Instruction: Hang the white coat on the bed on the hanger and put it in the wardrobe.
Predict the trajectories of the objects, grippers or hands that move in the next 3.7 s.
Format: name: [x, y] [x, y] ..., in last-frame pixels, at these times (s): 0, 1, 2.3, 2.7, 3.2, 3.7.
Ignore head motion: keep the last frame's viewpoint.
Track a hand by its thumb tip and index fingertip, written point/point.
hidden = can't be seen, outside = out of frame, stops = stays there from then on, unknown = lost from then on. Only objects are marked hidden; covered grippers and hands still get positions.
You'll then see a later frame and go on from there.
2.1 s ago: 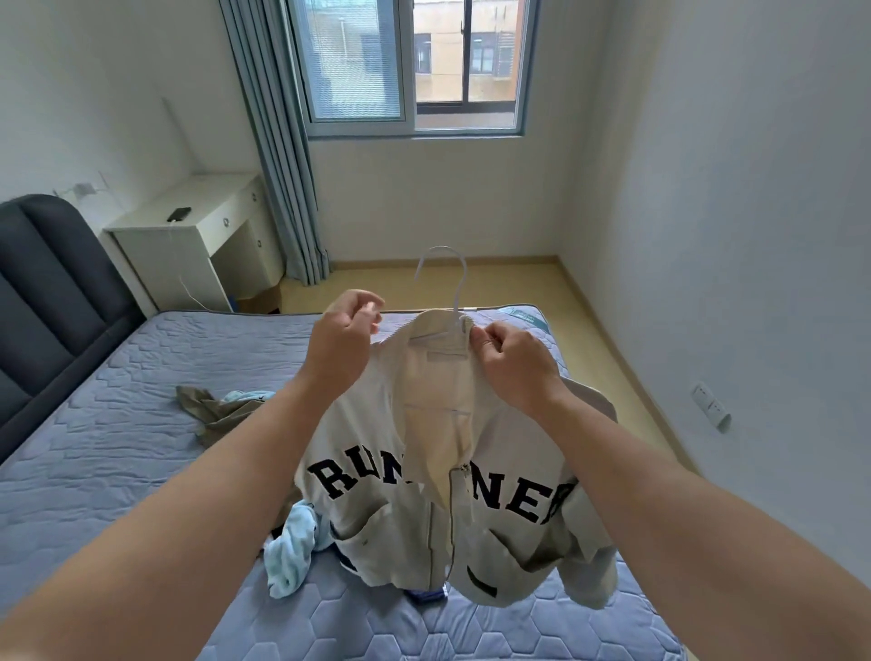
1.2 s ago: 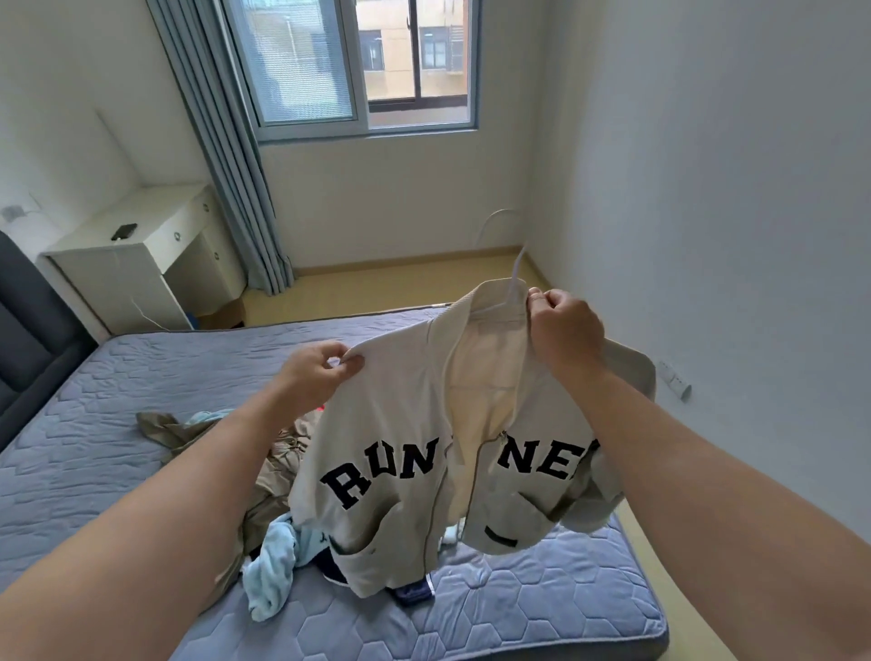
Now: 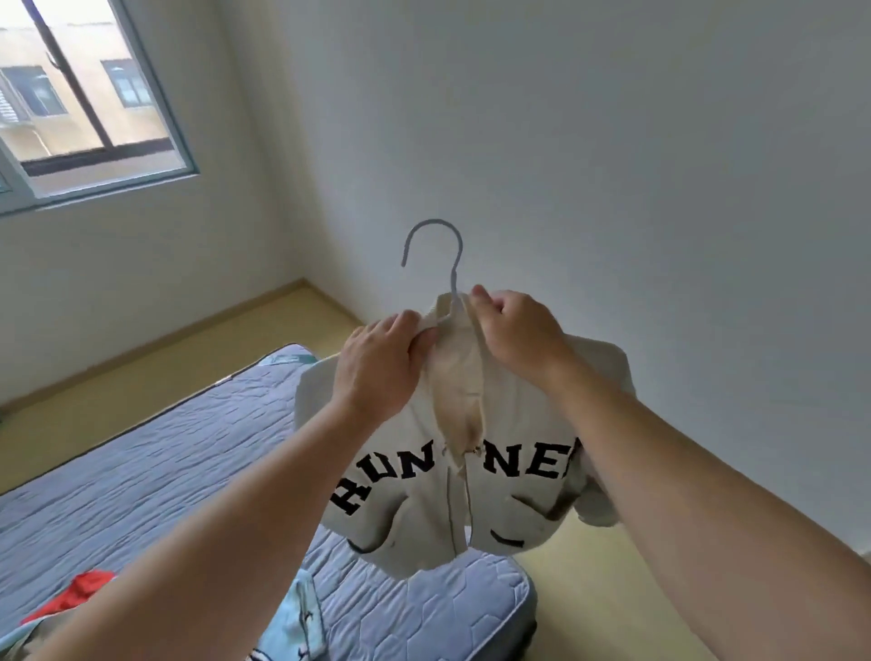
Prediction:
white jacket with black lettering: [460, 443] outside hidden hidden hidden hidden
white wire hanger: [455, 300] outside hidden hidden hidden hidden
left hand: [425, 327]/[410, 333] outside unknown
right hand: [477, 286]/[496, 328] outside unknown

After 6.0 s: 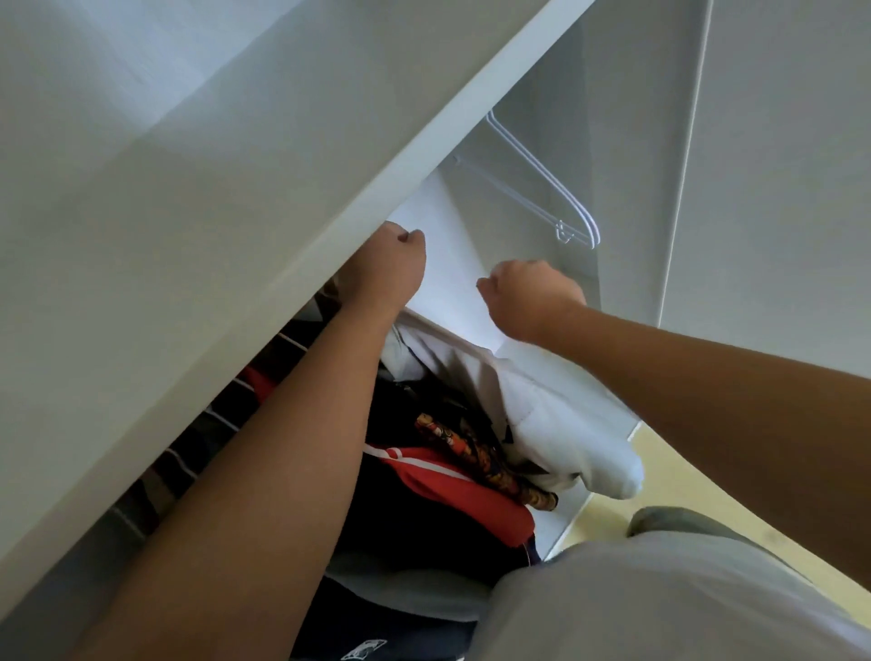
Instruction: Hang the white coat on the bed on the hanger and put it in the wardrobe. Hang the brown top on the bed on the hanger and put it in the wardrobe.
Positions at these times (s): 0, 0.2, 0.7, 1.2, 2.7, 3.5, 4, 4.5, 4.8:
white wire hanger: [538, 177] [532, 172] [521, 160] [506, 173] [738, 275] hidden hidden hidden hidden
left hand: [406, 237]/[412, 261] [475, 219]/[484, 238] [540, 163]/[544, 178] [519, 173]/[529, 178] [762, 233]/[785, 240] unknown
right hand: [486, 275]/[504, 296] [569, 240]/[572, 236] [594, 211]/[584, 202] [579, 198]/[582, 202] outside unknown

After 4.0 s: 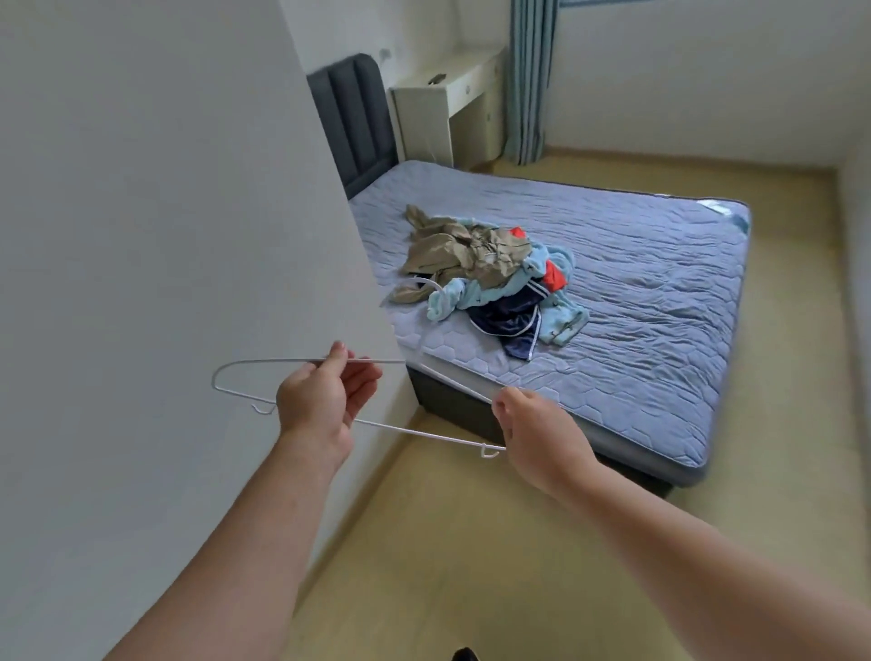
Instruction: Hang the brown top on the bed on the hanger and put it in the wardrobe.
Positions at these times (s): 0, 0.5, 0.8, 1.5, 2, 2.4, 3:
white wire hanger: [397, 384] [496, 287] [507, 252] [509, 216] [511, 238] [506, 246] [511, 209]
brown zip top: [463, 253] [463, 253] [463, 253] [463, 253] [463, 253] [469, 253] [463, 233]
left hand: [343, 346]/[353, 358] [488, 279]/[489, 290] [499, 239]/[498, 254] [479, 258]/[482, 261] [486, 276]/[491, 277] [485, 281]/[487, 279] [501, 234]/[494, 239]
right hand: [502, 412]/[499, 415] [512, 292]/[509, 313] [515, 258]/[515, 274] [518, 241]/[517, 247] [519, 261]/[519, 269] [514, 269]/[512, 276] [514, 238]/[516, 243]

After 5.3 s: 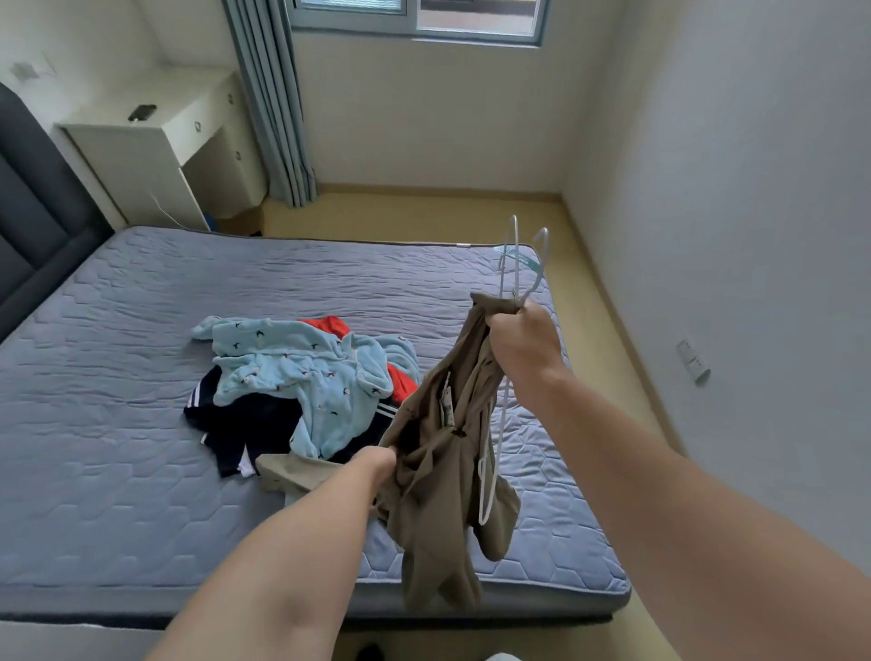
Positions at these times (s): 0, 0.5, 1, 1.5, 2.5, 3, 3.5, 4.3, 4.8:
white wire hanger: [510, 354] [534, 356] [548, 365] [575, 401] [476, 277] [419, 318] [406, 301] [406, 319] [392, 345]
brown zip top: [442, 457] [460, 441] [465, 446] [470, 433] [409, 419] [369, 418] [366, 405] [375, 394] [390, 430]
left hand: [392, 447]/[387, 458] [397, 469]/[402, 457] [417, 456]/[432, 462] [437, 327]/[430, 333] [379, 259]/[394, 261] [345, 214]/[359, 203] [236, 231]/[251, 214] [235, 191]/[225, 236] [364, 254]/[371, 256]
right hand: [499, 327]/[476, 312] [527, 325]/[513, 309] [539, 331]/[526, 319] [567, 376]/[558, 365] [509, 288]/[529, 315] [453, 342]/[464, 349] [456, 309]/[468, 337] [453, 313]/[473, 345] [391, 319]/[396, 358]

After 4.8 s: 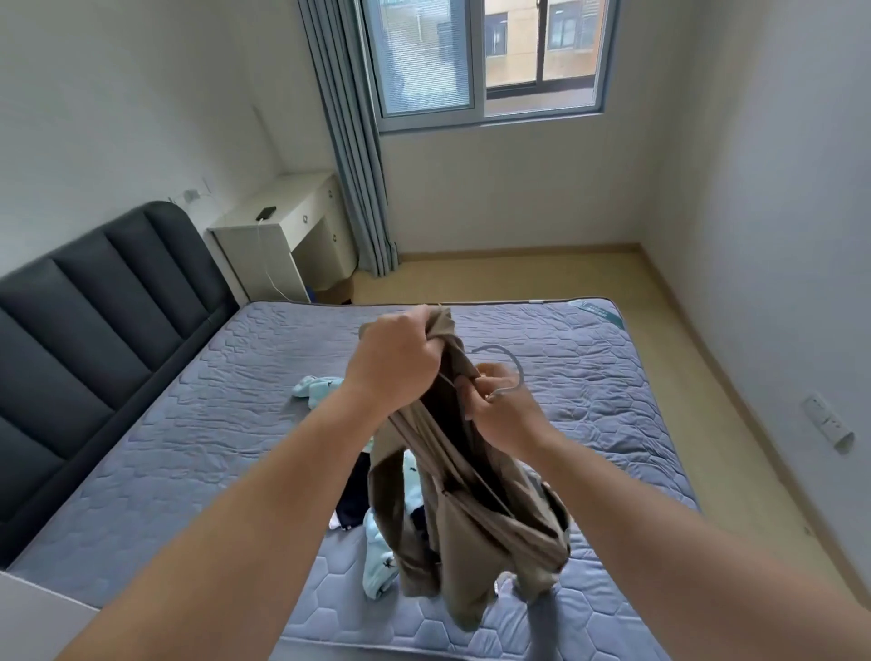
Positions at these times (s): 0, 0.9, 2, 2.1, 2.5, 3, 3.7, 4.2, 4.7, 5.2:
white wire hanger: [463, 402] [474, 428] [520, 425] [524, 421] [490, 384] [451, 362] [438, 369] [468, 380] [473, 330] [505, 304]
brown zip top: [463, 484] [466, 494] [464, 475] [467, 478] [453, 483] [446, 466] [477, 488] [498, 483] [507, 457] [511, 422]
left hand: [436, 322]/[442, 323] [447, 354]/[460, 350] [533, 398]/[475, 383] [530, 402]/[475, 379] [499, 338]/[424, 368] [439, 309]/[373, 357] [408, 311]/[355, 367] [458, 331]/[387, 372] [450, 280]/[399, 338] [481, 259]/[440, 305]
right hand: [461, 378]/[467, 414] [478, 390]/[470, 397] [519, 386]/[521, 363] [520, 390]/[529, 356] [599, 449]/[615, 421] [590, 450]/[585, 444] [617, 393]/[628, 403] [591, 332]/[584, 330] [543, 299]/[570, 347] [601, 255]/[604, 283]

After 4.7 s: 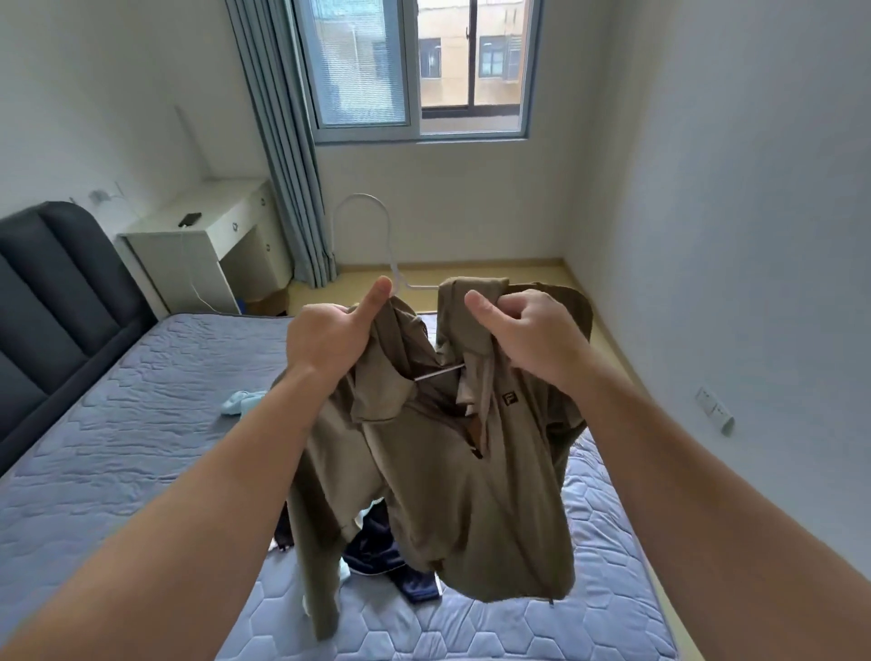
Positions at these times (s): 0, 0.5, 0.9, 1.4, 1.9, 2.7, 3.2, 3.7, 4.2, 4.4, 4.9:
white wire hanger: [408, 327] [437, 304] [470, 314] [516, 294] [497, 292] [459, 296] [400, 272] [385, 317] [404, 296] [418, 296] [433, 306]
brown zip top: [442, 443] [445, 412] [467, 427] [484, 432] [495, 420] [467, 424] [440, 409] [465, 441] [441, 433] [423, 426] [439, 419]
left hand: [386, 281]/[337, 337] [414, 261]/[377, 306] [437, 262]/[426, 293] [342, 294]/[369, 275] [456, 274]/[429, 258] [403, 259]/[398, 281] [347, 220]/[347, 248] [377, 284]/[339, 308] [390, 262]/[353, 307] [406, 270]/[364, 303] [421, 278]/[378, 310]
right hand: [470, 297]/[495, 340] [519, 259]/[523, 284] [489, 291]/[504, 311] [548, 262]/[540, 268] [530, 256]/[526, 260] [570, 264]/[557, 252] [585, 272]/[545, 321] [559, 273]/[590, 321] [569, 320]/[585, 314] [547, 306]/[558, 283] [534, 249]/[539, 271]

